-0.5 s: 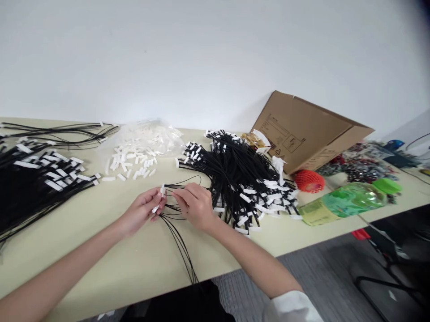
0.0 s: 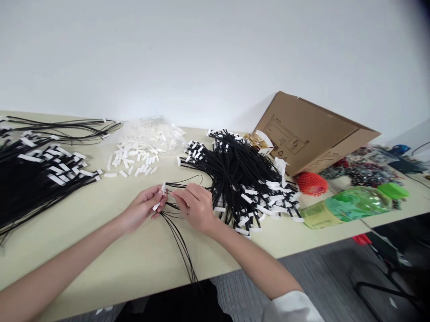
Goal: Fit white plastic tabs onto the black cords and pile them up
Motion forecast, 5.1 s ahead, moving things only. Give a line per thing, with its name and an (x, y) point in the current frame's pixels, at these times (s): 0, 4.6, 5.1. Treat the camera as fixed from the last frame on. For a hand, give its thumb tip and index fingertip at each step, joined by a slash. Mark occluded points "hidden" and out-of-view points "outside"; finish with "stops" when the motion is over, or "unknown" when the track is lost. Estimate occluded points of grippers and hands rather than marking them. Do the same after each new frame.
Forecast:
black cord bundle with white tabs: (171, 204) (224, 194) (222, 192)
left hand: (165, 191)/(165, 199) (174, 144)/(175, 157) (172, 150)/(177, 171)

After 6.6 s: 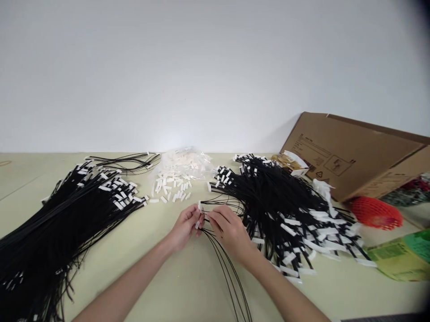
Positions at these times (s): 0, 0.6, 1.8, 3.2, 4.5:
left hand: (203, 209)/(202, 216) (203, 209)/(204, 216) (204, 211)/(204, 219) (197, 212)/(192, 208) (201, 214)/(193, 212)
right hand: (212, 217)/(207, 218) (213, 216)/(208, 219) (211, 217)/(207, 222) (206, 226)/(200, 227) (204, 235)/(198, 234)

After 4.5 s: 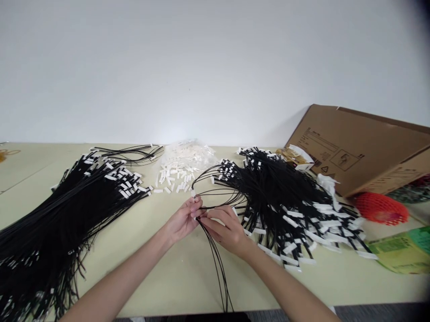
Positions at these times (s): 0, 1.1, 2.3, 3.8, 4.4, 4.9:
right hand: (207, 223)/(201, 222) (207, 222)/(202, 221) (205, 223)/(201, 222) (223, 207)/(217, 205) (237, 198)/(231, 197) (219, 207)/(216, 207)

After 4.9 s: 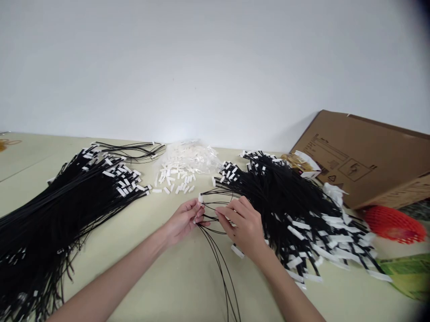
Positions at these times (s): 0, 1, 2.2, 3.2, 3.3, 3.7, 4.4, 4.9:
black cord bundle with white tabs: (212, 217) (213, 218) (206, 211) (213, 213) stops
right hand: (220, 212)/(217, 213) (221, 212)/(220, 215) (214, 221)/(202, 219) (248, 195)/(241, 197) (265, 189)/(259, 186) (226, 207)/(221, 209) (225, 208)/(223, 215) (225, 207)/(226, 218)

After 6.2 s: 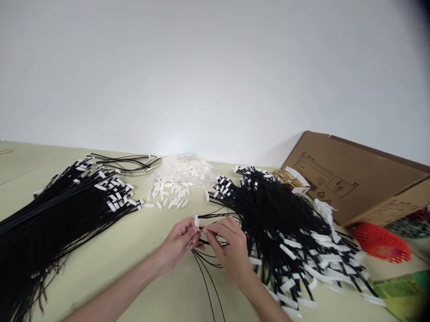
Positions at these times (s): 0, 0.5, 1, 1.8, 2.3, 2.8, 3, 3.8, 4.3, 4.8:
black cord bundle with white tabs: (206, 240) (205, 241) (205, 241) (198, 224) (197, 221) (198, 221) (200, 223) (206, 235) (207, 236) (204, 243)
left hand: (198, 225)/(196, 237) (198, 224)/(195, 235) (199, 224)/(196, 235) (188, 213)/(185, 219) (188, 215)/(183, 217) (186, 212)/(186, 215) (187, 213)/(185, 215) (194, 219)/(191, 225) (195, 220)/(194, 228) (199, 225)/(196, 235)
right hand: (209, 230)/(204, 233) (209, 230)/(204, 231) (209, 230)/(204, 232) (208, 235)/(199, 228) (198, 247)/(189, 245) (198, 248)/(183, 248) (224, 223)/(215, 222) (217, 227)/(213, 229) (217, 226)/(214, 229) (208, 232)/(202, 233)

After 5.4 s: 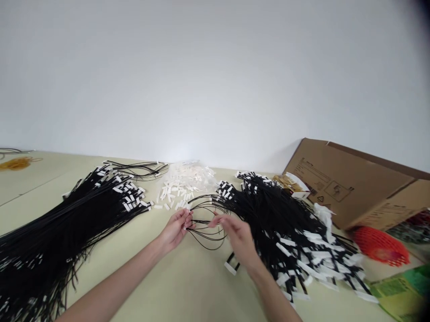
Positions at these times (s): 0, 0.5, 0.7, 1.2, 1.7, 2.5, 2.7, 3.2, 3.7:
black cord bundle with white tabs: (204, 221) (208, 225) (208, 231) (208, 230) (209, 230) (207, 231) (207, 231) (207, 232) (208, 237)
left hand: (192, 210)/(191, 214) (196, 214)/(193, 222) (199, 217)/(194, 226) (199, 218)/(194, 226) (199, 217)/(195, 226) (199, 218)/(195, 226) (199, 217)/(193, 226) (199, 219)/(195, 227) (202, 223)/(197, 231)
right hand: (225, 219)/(215, 222) (226, 219)/(219, 213) (217, 224)/(211, 224) (216, 227)/(212, 228) (216, 226)/(212, 227) (215, 226)/(212, 228) (214, 226)/(211, 228) (215, 226)/(212, 227) (211, 227)/(209, 229)

